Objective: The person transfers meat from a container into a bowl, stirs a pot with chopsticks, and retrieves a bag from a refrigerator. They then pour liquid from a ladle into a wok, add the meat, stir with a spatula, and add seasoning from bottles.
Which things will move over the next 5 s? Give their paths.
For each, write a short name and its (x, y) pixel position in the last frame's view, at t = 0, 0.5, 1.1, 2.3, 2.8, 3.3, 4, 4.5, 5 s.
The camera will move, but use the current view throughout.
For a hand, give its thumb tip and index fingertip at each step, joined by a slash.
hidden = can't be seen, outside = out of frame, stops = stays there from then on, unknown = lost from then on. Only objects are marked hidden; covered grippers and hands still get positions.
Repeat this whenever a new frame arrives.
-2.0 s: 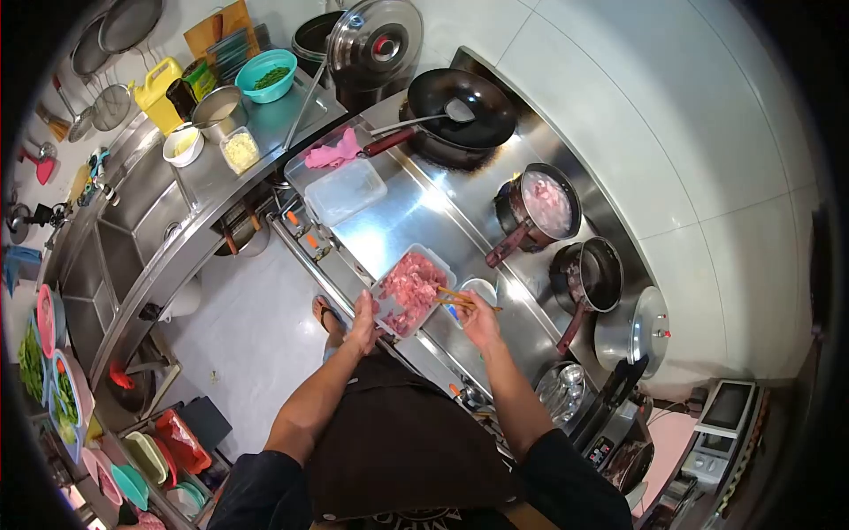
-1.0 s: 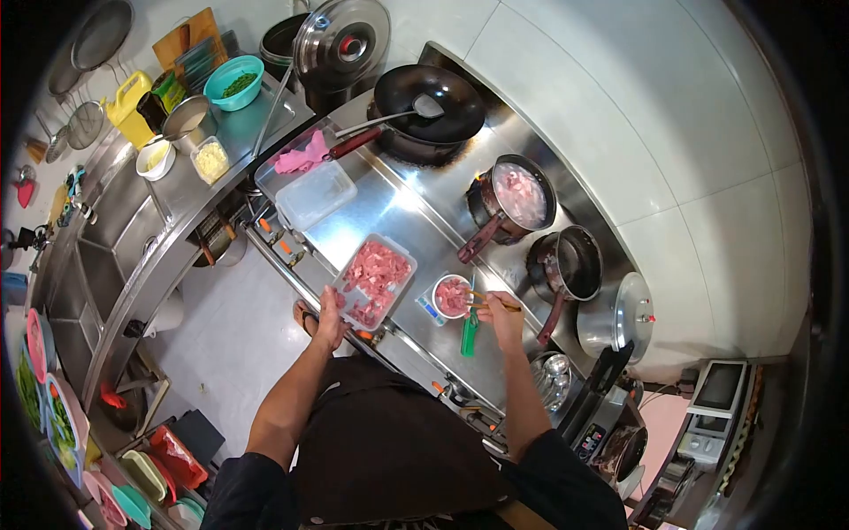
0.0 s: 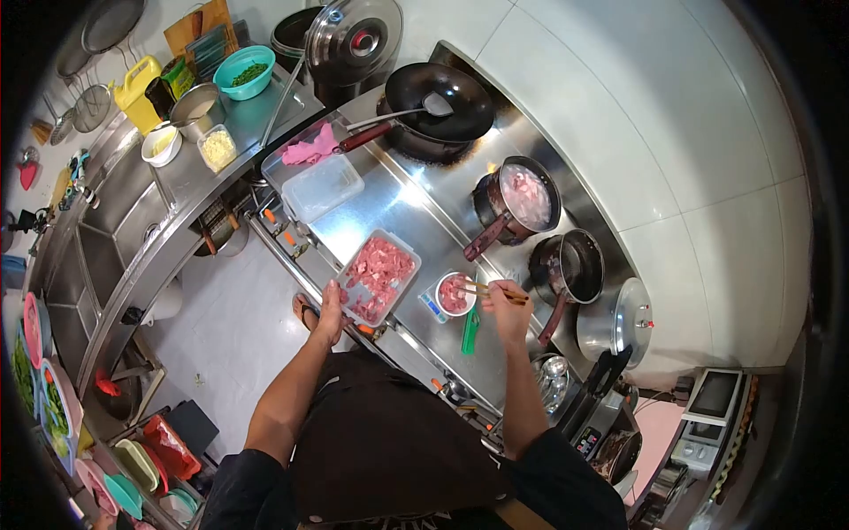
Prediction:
clear plastic meat container: (378, 277) (375, 278) (370, 278) (373, 279) (373, 278) (372, 278) (372, 279) (380, 264) (378, 252)
pair of wooden chopsticks: (494, 293) (505, 304) (492, 326) (518, 318) (513, 313) (512, 322) (509, 318) (428, 304) (505, 363)
left hand: (330, 282)/(338, 284) (327, 282)/(335, 284) (332, 280)/(332, 287) (334, 285)/(336, 289) (333, 283)/(336, 288) (333, 284)/(336, 289) (334, 284)/(342, 291) (340, 265)/(344, 273) (291, 205)/(276, 210)
right hand: (495, 284)/(491, 285) (514, 298)/(508, 298) (501, 324)/(498, 323) (531, 311)/(521, 311) (520, 309)/(515, 306) (522, 318)/(516, 316) (519, 313)/(511, 311) (441, 302)/(433, 299) (511, 379)/(508, 370)

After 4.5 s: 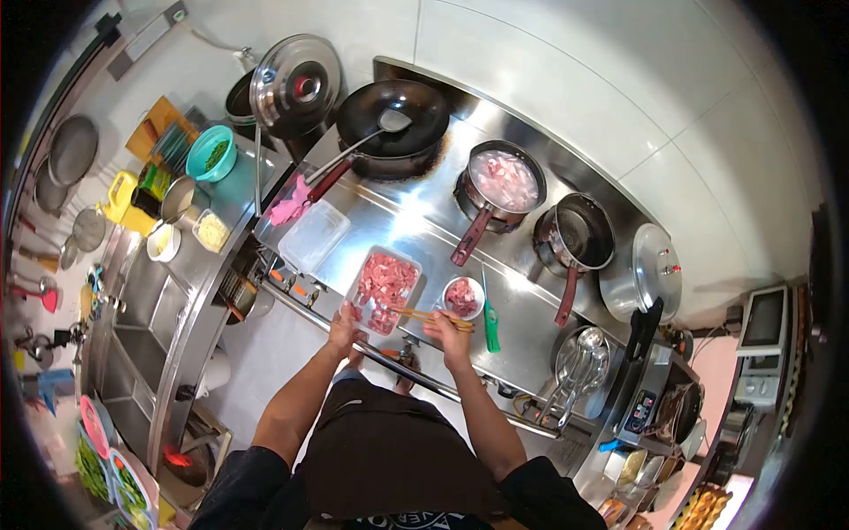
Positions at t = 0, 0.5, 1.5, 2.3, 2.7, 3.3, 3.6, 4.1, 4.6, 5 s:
clear plastic meat container: (385, 290) (379, 280) (379, 280) (381, 283) (378, 284) (367, 311) (379, 351) (432, 527) outside outside
translucent container lid: (313, 236) (313, 236) (378, 282) (384, 284) (381, 285) (365, 307) (374, 331) (433, 514) outside outside
pair of wooden chopsticks: (432, 318) (535, 350) stops
stainless steel refrigerator door: hidden hidden (523, 482) (523, 482) (523, 482) (523, 482) (523, 482) (523, 482) (523, 482) (509, 494)
left hand: (346, 303)/(354, 308) (290, 261)/(280, 268) (334, 300)/(331, 296) (351, 278)/(353, 262) (353, 271)/(355, 241) (382, 272)/(374, 263) (376, 311)/(367, 305) (477, 515)/(463, 511) outside outside
right hand: (440, 313)/(434, 312) (543, 365)/(538, 357) (375, 290)/(386, 297) (389, 301)/(402, 304) (391, 304)/(403, 314) (375, 327)/(376, 324) (389, 403)/(417, 390) outside outside outside

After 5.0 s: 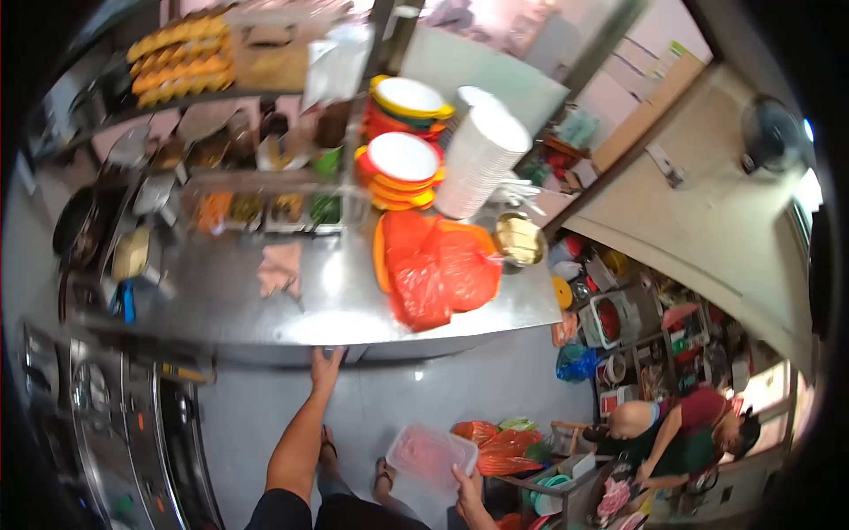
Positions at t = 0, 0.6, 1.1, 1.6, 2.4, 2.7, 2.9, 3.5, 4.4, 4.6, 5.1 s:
clear plastic meat container: (431, 460) (291, 400) hidden hidden hidden hidden hidden hidden hidden hidden hidden
translucent container lid: (432, 456) (296, 389) hidden hidden hidden hidden hidden hidden hidden hidden hidden
stainless steel refrigerator door: (272, 356) (229, 413) (227, 407) (242, 387) (254, 352) (254, 352) (254, 352) (254, 352) (254, 352) (254, 352) hidden
left hand: (340, 351)/(329, 351) (262, 502)/(262, 499) (259, 502)/(256, 499) (310, 457)/(297, 449) outside/(296, 528) outside outside outside outside outside outside
right hand: (456, 469)/(462, 460) (316, 395)/(316, 395) (252, 309)/(243, 309) (436, 452)/(437, 452) (466, 508)/(466, 499) outside outside outside (119, 483)/(124, 470) (118, 481)/(123, 474) unknown

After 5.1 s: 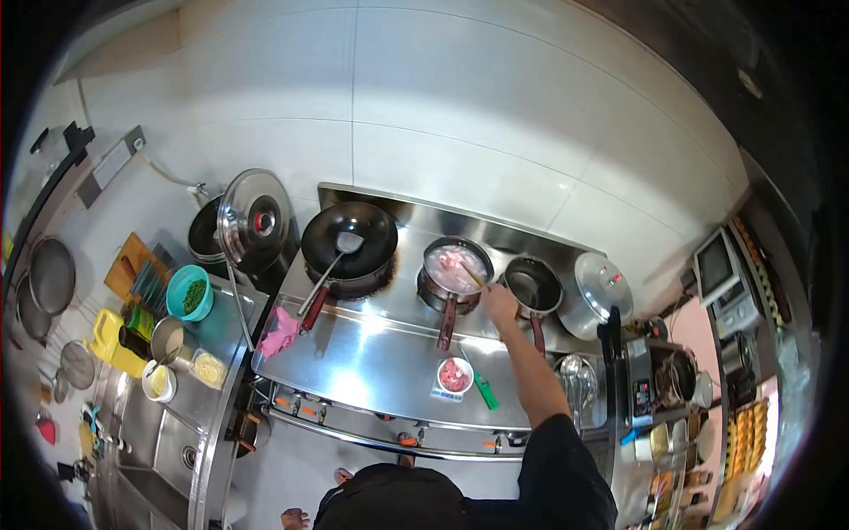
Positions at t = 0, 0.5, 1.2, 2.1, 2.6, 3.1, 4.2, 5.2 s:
pair of wooden chopsticks: (476, 278) (465, 258) (464, 257) (443, 267) (460, 257) (453, 256) hidden (473, 275)
left hand: (299, 507)/(301, 506) (337, 499)/(338, 499) (331, 498)/(333, 498) (338, 505)/(338, 504) (335, 498)/(336, 499) (337, 506)/(339, 507) (342, 509)/(344, 509) (334, 494)/(335, 495)
right hand: (485, 289)/(488, 293) (475, 259)/(479, 260) (476, 256)/(480, 256) (421, 285)/(420, 284) (472, 256)/(478, 257) (465, 250)/(470, 251) (431, 278)/(431, 277) (490, 284)/(490, 288)

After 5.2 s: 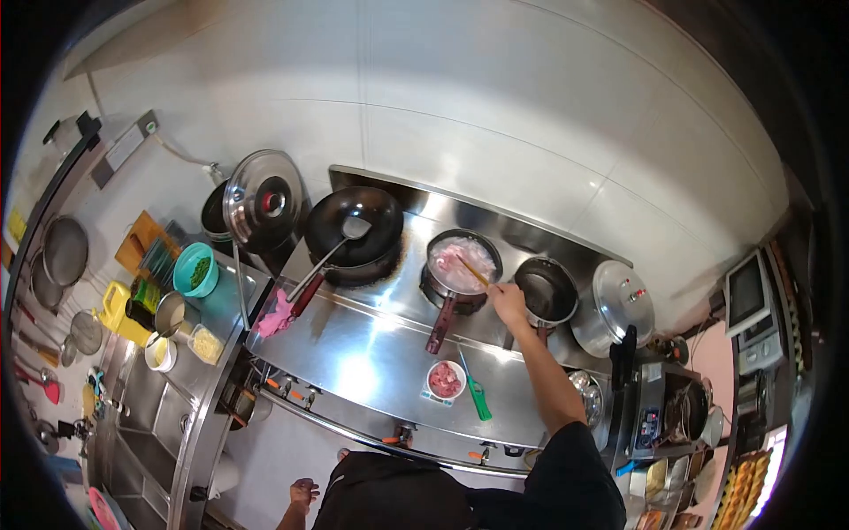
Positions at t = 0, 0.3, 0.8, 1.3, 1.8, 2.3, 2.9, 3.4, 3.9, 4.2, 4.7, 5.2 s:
pair of wooden chopsticks: (476, 274) (492, 309) (531, 409) stops
small white bowl: (446, 380) (446, 380) (446, 380) (448, 381) (361, 375) (344, 366) stops
portion of raw meat slices: (444, 382) (444, 382) (444, 382) (446, 381) (360, 375) (342, 365) stops
green stove lighter: (478, 397) (478, 397) (478, 397) (478, 397) (478, 397) (477, 392) (405, 390) (391, 276) (394, 274) (392, 275) (392, 287) (431, 401)
left hand: (310, 480)/(311, 481) (308, 462)/(309, 463) (331, 439)/(331, 437) (309, 432)/(310, 437) (276, 404)/(276, 402) (271, 397)/(273, 397) (300, 403)/(303, 399) stops
right hand: (491, 287)/(492, 291) (500, 335)/(498, 338) (525, 428)/(533, 424) (458, 389)/(456, 390) (371, 380)/(373, 383) (463, 406)/(479, 402) (392, 403)/(403, 389) (378, 279)/(390, 274) (382, 279)/(391, 271) (381, 281)/(389, 273) (380, 299)/(389, 292) (412, 406)/(429, 402)

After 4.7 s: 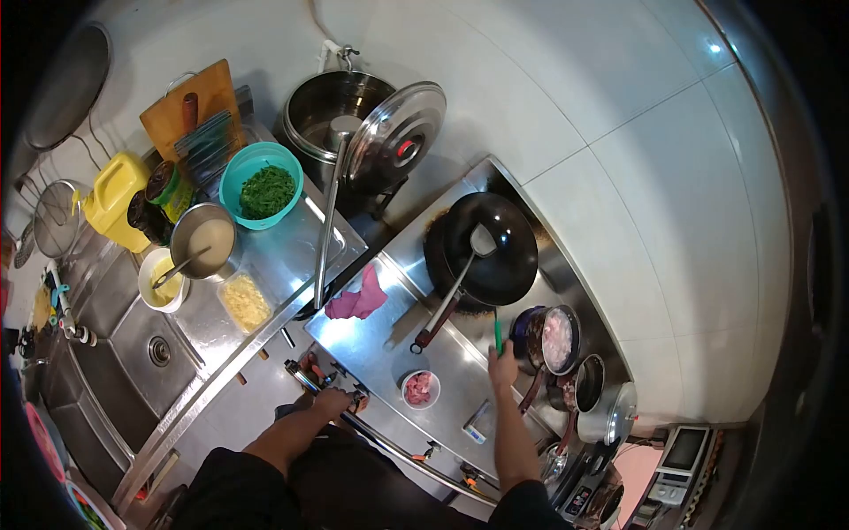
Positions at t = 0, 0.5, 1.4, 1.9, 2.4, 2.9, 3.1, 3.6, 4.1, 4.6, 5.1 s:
green stove lighter: (499, 333) (483, 445) (496, 452) stops
metal wok spatula: (466, 268) (466, 268) (466, 268) (468, 270) (480, 271) (484, 278) (486, 278) (487, 281) (485, 286) stops
left hand: (342, 404)/(346, 400) (340, 408)/(345, 400) (341, 401)/(343, 399) (344, 402)/(345, 398) (356, 399)/(349, 401) (348, 402)/(344, 404) (348, 402)/(346, 403) (349, 402)/(345, 403) (326, 383)/(324, 375) (331, 387)/(332, 383) (329, 387)/(329, 386)
right hand: (493, 348)/(503, 344) (475, 450)/(487, 450) (490, 434)/(494, 429) (428, 305)/(454, 299) (462, 317)/(466, 309) (468, 326)/(470, 321) (470, 329)/(475, 321) (471, 333)/(482, 322) (474, 338)/(485, 327) (481, 339)/(486, 330) (478, 341)/(477, 339)

